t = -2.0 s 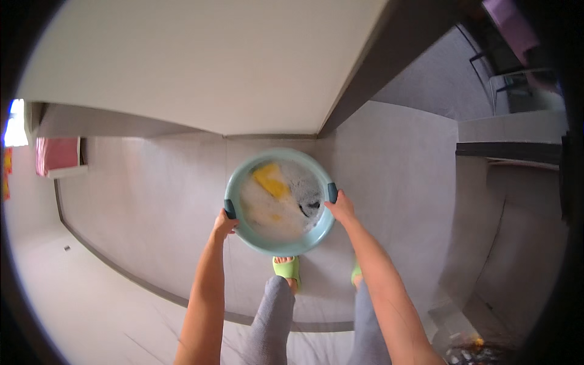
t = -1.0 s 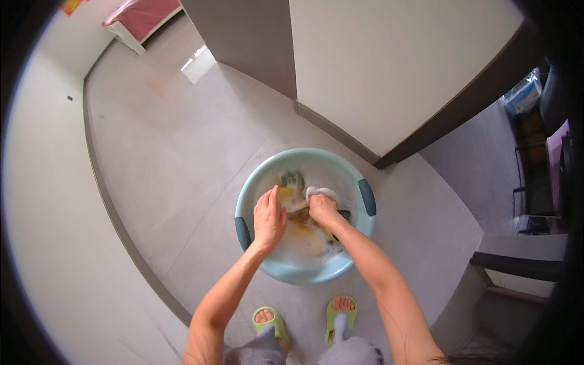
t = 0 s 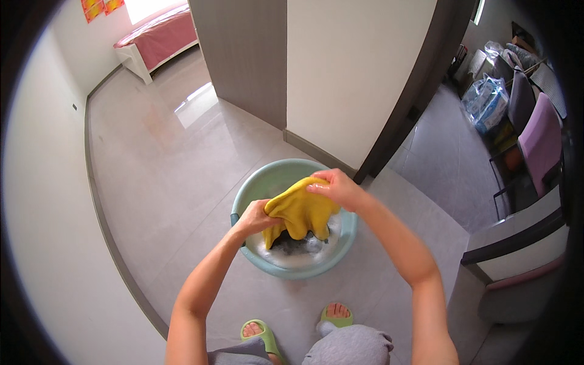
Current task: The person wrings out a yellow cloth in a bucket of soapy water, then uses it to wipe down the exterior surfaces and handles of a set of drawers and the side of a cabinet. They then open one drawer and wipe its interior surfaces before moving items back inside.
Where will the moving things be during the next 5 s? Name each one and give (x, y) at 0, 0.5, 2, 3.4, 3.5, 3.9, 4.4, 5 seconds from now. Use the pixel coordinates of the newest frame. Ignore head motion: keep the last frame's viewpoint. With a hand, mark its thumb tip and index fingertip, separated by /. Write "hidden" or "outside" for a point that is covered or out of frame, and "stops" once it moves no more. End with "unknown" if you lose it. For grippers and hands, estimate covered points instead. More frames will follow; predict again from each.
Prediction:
yellow and dark gray cloth: (298, 210) (287, 218) (281, 228) (281, 217) (283, 218) (299, 225) (288, 219) (276, 214)
left hand: (284, 222)/(285, 206) (279, 221)/(273, 208) (274, 226)/(267, 214) (270, 205)/(276, 211) (274, 204)/(281, 211) (284, 204)/(292, 207) (284, 224)/(279, 219) (271, 208)/(272, 202)
right hand: (307, 191)/(306, 191) (296, 230)/(288, 200) (295, 225)/(296, 218) (280, 220)/(284, 215) (280, 220)/(285, 216) (277, 203)/(288, 208) (299, 214)/(298, 204) (261, 213)/(268, 212)

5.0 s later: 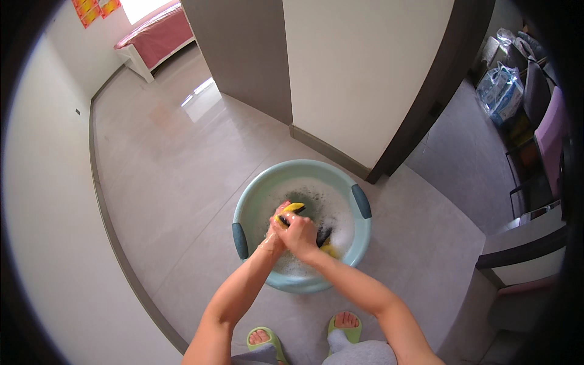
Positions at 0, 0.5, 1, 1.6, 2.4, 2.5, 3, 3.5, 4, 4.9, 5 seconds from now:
yellow and dark gray cloth: (293, 219) (294, 225) (301, 224) (313, 232) (315, 225) (315, 219) (322, 179) (305, 214) (310, 214) (322, 224) (325, 224)
left hand: (289, 211)/(291, 203) (300, 236)/(279, 219) (296, 216)/(293, 211) (306, 227)/(302, 216) (331, 232)/(308, 181) (334, 224)/(310, 173) (313, 210)/(313, 199) (306, 203)/(310, 186) (289, 219)/(278, 195) (320, 232)/(317, 210) (324, 235)/(316, 212)
right hand: (276, 219)/(285, 217) (302, 219)/(294, 206) (295, 222)/(306, 214) (319, 201)/(328, 198) (308, 200)/(318, 198) (304, 187)/(313, 188) (361, 135)/(358, 137) (308, 240)/(326, 203) (322, 214)/(326, 198) (341, 211)/(319, 215) (340, 210)/(313, 212)

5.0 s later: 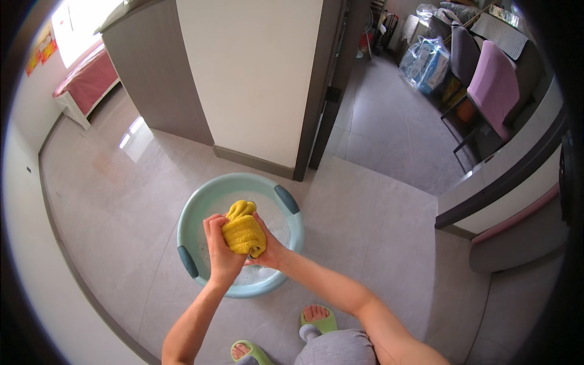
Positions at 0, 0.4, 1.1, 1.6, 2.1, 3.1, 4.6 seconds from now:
yellow and dark gray cloth: (245, 231) (238, 232) (228, 231) (216, 250) (224, 236) (239, 240) (224, 237)
left hand: (245, 241)/(228, 222) (252, 250)/(221, 223) (207, 226)/(235, 219) (221, 221)/(237, 220) (240, 224)/(245, 229) (211, 228)/(238, 226) (246, 223)/(244, 231)
right hand: (255, 214)/(234, 223) (245, 214)/(234, 215) (226, 229)/(230, 217) (217, 255)/(216, 248) (216, 258)/(216, 256) (240, 225)/(235, 215) (218, 275)/(215, 270)

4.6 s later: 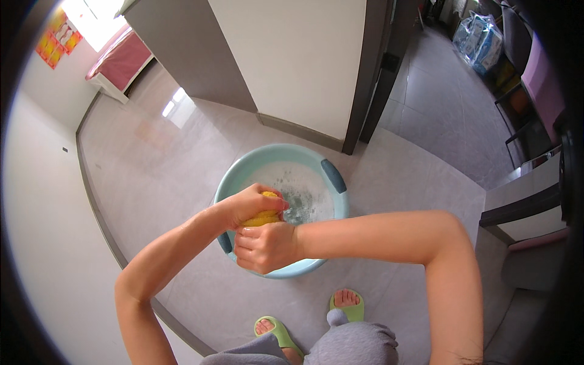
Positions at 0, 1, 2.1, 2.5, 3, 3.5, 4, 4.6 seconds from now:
yellow and dark gray cloth: (262, 216) (271, 224) (146, 123) hidden hidden hidden hidden hidden
left hand: (287, 202)/(284, 210) (286, 209)/(283, 213) (122, 162)/(126, 135) unknown
right hand: (250, 256)/(248, 250) (262, 241)/(256, 239) (144, 86)/(168, 97) unknown

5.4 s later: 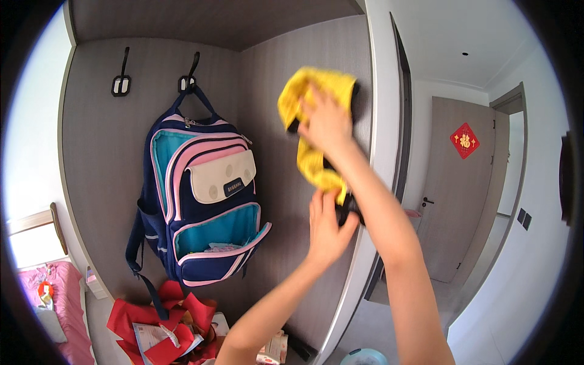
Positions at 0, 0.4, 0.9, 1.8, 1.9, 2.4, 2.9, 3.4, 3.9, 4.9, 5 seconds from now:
yellow and dark gray cloth: (319, 132) (303, 241) (280, 76) (280, 238) (279, 276) (333, 219) (281, 297) (281, 259) (269, 292) (131, 285) (96, 279)
left hand: (351, 219)/(336, 196) (346, 276)/(338, 266) (331, 168)/(326, 154) (317, 307)/(314, 298) (318, 328)/(317, 320) (331, 300)/(326, 288) (291, 330)/(286, 324) (254, 302)/(248, 299) (292, 314)/(270, 290) (103, 288)/(99, 264) (76, 278)/(73, 258)
right hand: (305, 129)/(303, 104) (303, 233)/(294, 228) (273, 78)/(275, 60) (268, 238)/(265, 228) (270, 273)/(269, 268) (318, 219)/(318, 193) (273, 295)/(268, 286) (284, 255)/(280, 240) (286, 283)/(280, 267) (131, 294)/(116, 288) (100, 279)/(86, 273)

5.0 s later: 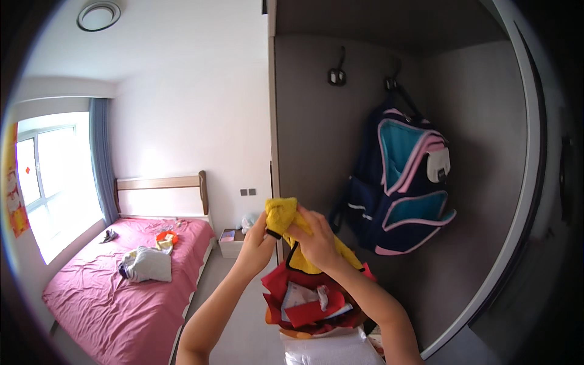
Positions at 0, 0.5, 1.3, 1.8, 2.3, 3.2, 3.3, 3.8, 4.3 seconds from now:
yellow and dark gray cloth: (297, 231) (299, 145) (315, 89) (354, 109) (377, 93) (337, 156) (313, 169) (415, 146) (446, 136)
navy and pink backpack: (401, 180) (401, 180) (401, 180) (401, 180) (401, 180) (401, 180) (401, 180) (401, 180) (388, 183)
left hand: (277, 227)/(278, 210) (267, 204)/(266, 187) (297, 127)/(293, 106) (300, 131)/(297, 116) (298, 131)/(298, 119) (229, 220)/(231, 204) (231, 219)/(234, 206) (373, 227)/(352, 192) (353, 181)/(350, 172)
right hand: (296, 233)/(285, 225) (284, 144)/(284, 123) (306, 70)/(315, 55) (354, 79)/(363, 63) (375, 68)/(390, 61) (341, 137)/(354, 123) (311, 157)/(323, 138) (416, 125)/(421, 101) (448, 116)/(445, 102)

